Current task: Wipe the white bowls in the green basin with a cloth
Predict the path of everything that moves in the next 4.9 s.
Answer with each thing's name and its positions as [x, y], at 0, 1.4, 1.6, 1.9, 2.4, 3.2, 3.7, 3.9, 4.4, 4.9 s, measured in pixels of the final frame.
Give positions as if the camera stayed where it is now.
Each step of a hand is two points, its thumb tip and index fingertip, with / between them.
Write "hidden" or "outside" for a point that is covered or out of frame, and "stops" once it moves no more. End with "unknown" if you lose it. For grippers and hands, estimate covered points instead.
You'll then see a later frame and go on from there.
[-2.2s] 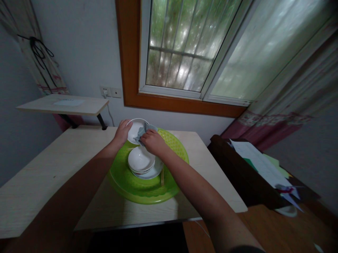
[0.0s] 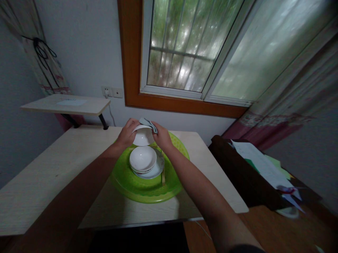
white bowl with red pattern: [143, 136] [147, 130] [147, 130] [145, 131] [141, 132] [143, 131] [146, 137] [146, 136] [149, 132] [146, 131]
gray-blue cloth: [149, 126] [156, 126] [156, 125] [154, 127] [140, 129] [154, 128] [153, 126] [157, 129] [161, 126] [156, 124]
left hand: [137, 131]/[144, 125] [143, 135]/[143, 131] [141, 135]/[142, 131] [139, 135]/[140, 131] [137, 133]/[139, 132] [138, 132]/[140, 124] [143, 135]/[147, 128] [142, 133]/[144, 126] [139, 126]/[141, 126] [145, 134]/[141, 125]
right hand: [153, 132]/[149, 122] [158, 133]/[154, 125] [157, 134]/[154, 126] [155, 134]/[152, 126] [147, 138]/[139, 125] [151, 129]/[148, 130] [151, 128]/[149, 134] [151, 128]/[149, 133] [153, 127]/[155, 123] [149, 131]/[152, 121]

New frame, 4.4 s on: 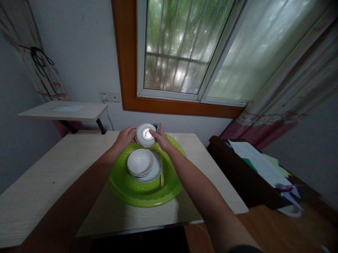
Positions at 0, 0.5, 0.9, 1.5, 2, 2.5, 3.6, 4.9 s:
white bowl with red pattern: [146, 135] [143, 135] [140, 133] [140, 131] [139, 130] [141, 128] [138, 133] [137, 130]
gray-blue cloth: [158, 129] [153, 127] [145, 127] [146, 126] [142, 125] [153, 131] [141, 123] [144, 127]
left hand: [136, 130]/[138, 130] [143, 138]/[138, 129] [142, 137]/[136, 127] [142, 139]/[137, 126] [141, 138]/[135, 125] [141, 135]/[132, 125] [141, 140]/[135, 133] [141, 138]/[133, 131]
right hand: [150, 130]/[152, 126] [146, 135]/[149, 125] [144, 136]/[144, 124] [144, 134]/[145, 121] [138, 138]/[136, 125] [144, 132]/[149, 122] [135, 145]/[132, 131] [142, 135]/[144, 121]

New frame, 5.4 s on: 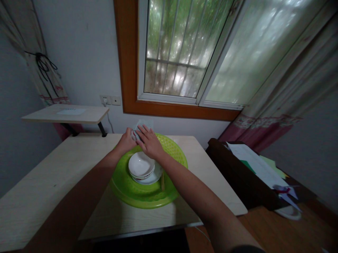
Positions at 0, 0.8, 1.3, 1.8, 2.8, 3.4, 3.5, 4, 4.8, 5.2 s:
gray-blue cloth: [143, 127] [148, 128] [144, 128] [145, 129] [154, 133] [150, 132] [147, 131] [144, 126] [144, 130] [149, 132]
right hand: [137, 142]/[134, 131] [144, 137]/[144, 125] [142, 137]/[141, 127] [145, 137]/[143, 125] [145, 137]/[152, 124] [144, 142]/[146, 125] [142, 143]/[143, 126] [139, 142]/[135, 133] [143, 137]/[142, 125] [151, 131]/[150, 123]

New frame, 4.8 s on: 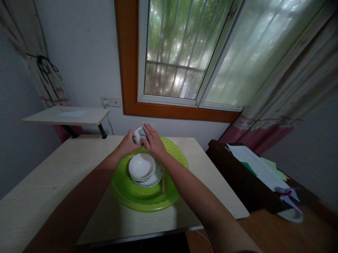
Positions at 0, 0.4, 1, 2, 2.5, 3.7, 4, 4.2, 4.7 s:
gray-blue cloth: [144, 131] [149, 133] [143, 131] [144, 131] [152, 132] [150, 137] [149, 137] [147, 136] [147, 136]
right hand: [143, 139]/[142, 126] [151, 133]/[150, 125] [142, 139]/[140, 128] [143, 139]/[142, 127] [152, 133]/[152, 123] [152, 133]/[149, 128] [149, 135]/[147, 128] [146, 138]/[145, 129] [146, 138]/[144, 130]

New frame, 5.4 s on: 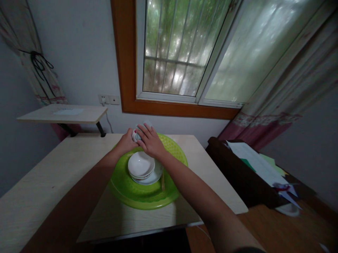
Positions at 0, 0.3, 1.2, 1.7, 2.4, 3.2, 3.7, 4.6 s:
gray-blue cloth: [142, 129] [143, 129] [145, 129] [144, 129] [142, 128] [150, 133] [142, 127] [147, 131]
right hand: [138, 142]/[135, 130] [139, 139]/[137, 128] [145, 136]/[143, 125] [144, 135]/[141, 125] [140, 140]/[138, 127] [151, 131]/[150, 123] [139, 140]/[135, 129] [148, 133]/[147, 123]

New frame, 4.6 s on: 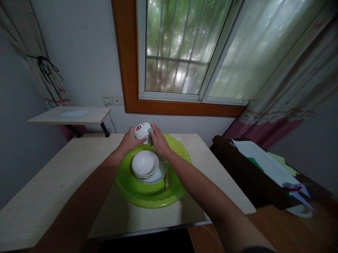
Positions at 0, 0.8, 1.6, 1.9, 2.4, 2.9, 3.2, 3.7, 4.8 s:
right hand: [151, 133]/[150, 123] [153, 131]/[150, 124] [149, 135]/[146, 126] [152, 132]/[149, 125] [145, 138]/[141, 128] [151, 134]/[148, 126] [151, 133]/[148, 126] [148, 137]/[144, 127] [147, 138]/[142, 130]

